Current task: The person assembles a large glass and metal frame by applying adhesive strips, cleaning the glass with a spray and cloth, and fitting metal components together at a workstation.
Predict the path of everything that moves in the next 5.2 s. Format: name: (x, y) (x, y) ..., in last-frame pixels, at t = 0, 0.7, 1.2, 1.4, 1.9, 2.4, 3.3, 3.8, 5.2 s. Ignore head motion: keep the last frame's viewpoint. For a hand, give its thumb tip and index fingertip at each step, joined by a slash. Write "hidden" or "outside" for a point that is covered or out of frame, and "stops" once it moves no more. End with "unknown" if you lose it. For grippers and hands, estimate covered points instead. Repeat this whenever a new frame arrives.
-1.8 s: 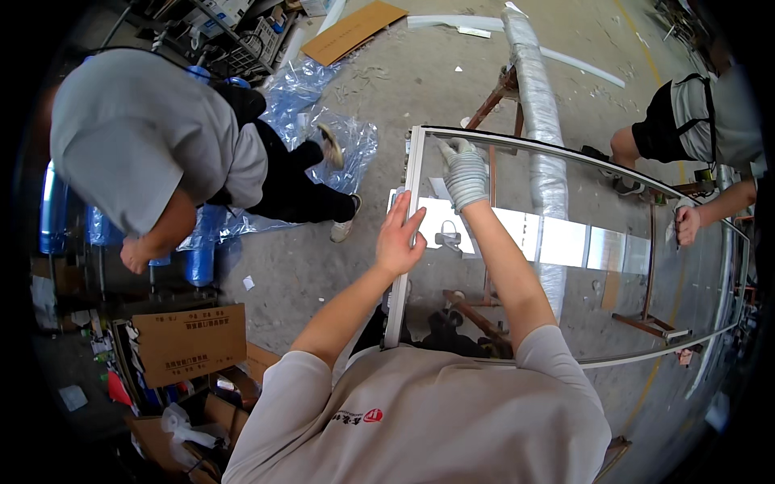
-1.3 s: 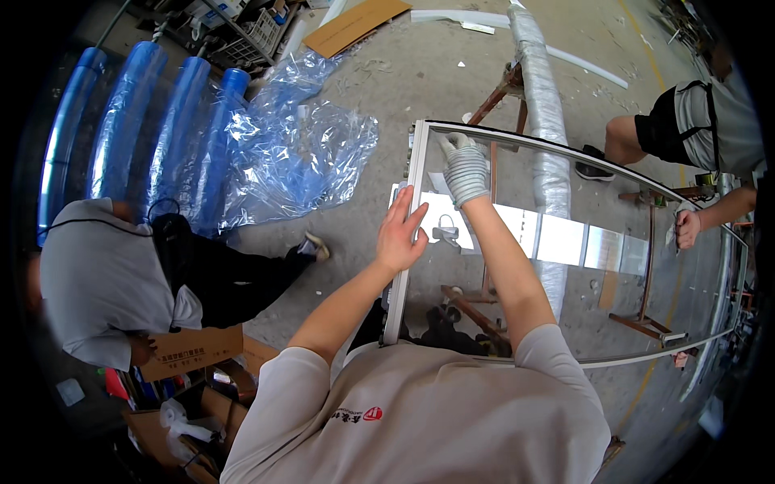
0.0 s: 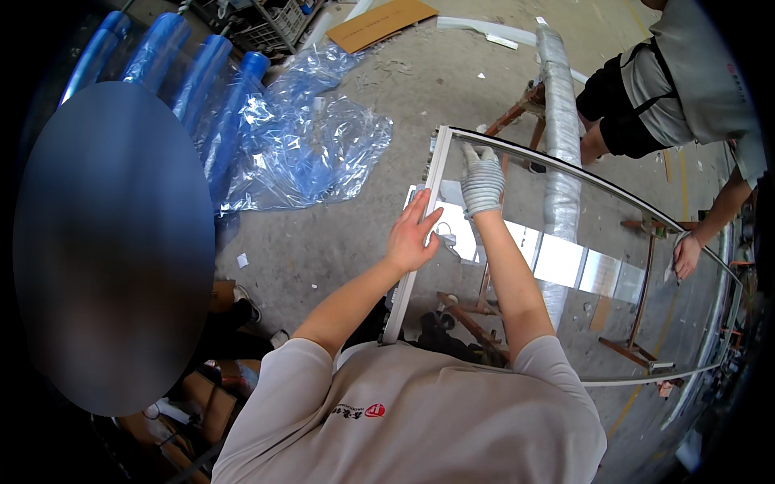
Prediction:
left hand: (432, 233)/(440, 212) (441, 228)/(448, 206) (444, 224)/(451, 202) (444, 223)/(451, 201) (445, 223)/(451, 202) (435, 223)/(443, 200) stops
right hand: (471, 167)/(466, 147) (479, 151)/(477, 135) (483, 153)/(482, 134) (480, 154)/(481, 134) (479, 149)/(478, 133) (470, 152)/(466, 137) (482, 150)/(485, 142) (472, 146)/(474, 135) (474, 148)/(473, 135)

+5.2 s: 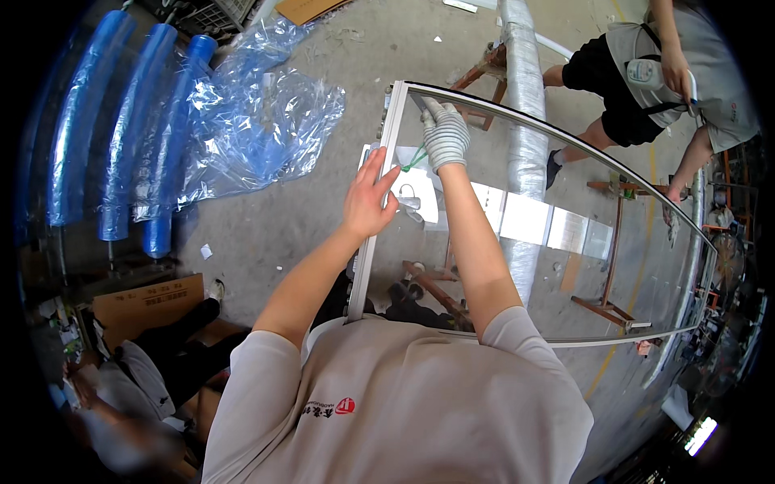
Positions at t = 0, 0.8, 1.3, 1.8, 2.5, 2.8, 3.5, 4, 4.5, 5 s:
small scraper blade with green cord: (423, 102) (447, 214) (404, 289) (393, 238) (378, 231) (378, 232) (381, 248) (379, 244) (382, 249) (370, 285)
right hand: (430, 114)/(430, 101) (453, 219)/(446, 221) (414, 301)/(415, 289) (404, 248)/(402, 239) (392, 239)/(384, 226) (393, 243)/(384, 228) (399, 261)/(386, 243) (399, 256)/(385, 240) (399, 258)/(386, 243) (391, 291)/(375, 279)

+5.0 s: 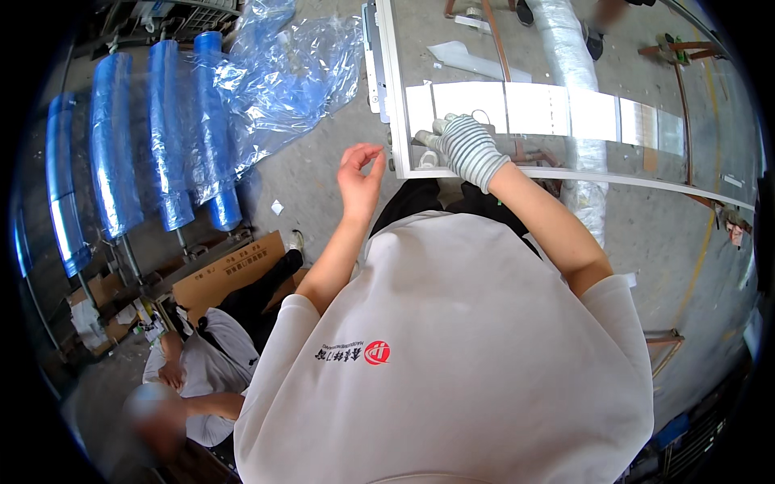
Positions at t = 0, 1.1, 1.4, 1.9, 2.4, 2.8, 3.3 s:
small scraper blade with green cord: (419, 142) (423, 149) (429, 144) (428, 143) (421, 149) (429, 159) (441, 157)
left hand: (380, 155)/(379, 148) (397, 161)/(398, 148) (409, 169)/(411, 159) (429, 165)/(422, 156) (365, 155)/(361, 163) (376, 165)/(373, 163) (390, 167)/(384, 167)
right hand: (444, 142)/(424, 135) (450, 159)/(434, 153) (457, 156)/(440, 143) (457, 160)/(440, 146) (443, 153)/(427, 141) (447, 160)/(431, 155) (454, 165)/(448, 158)

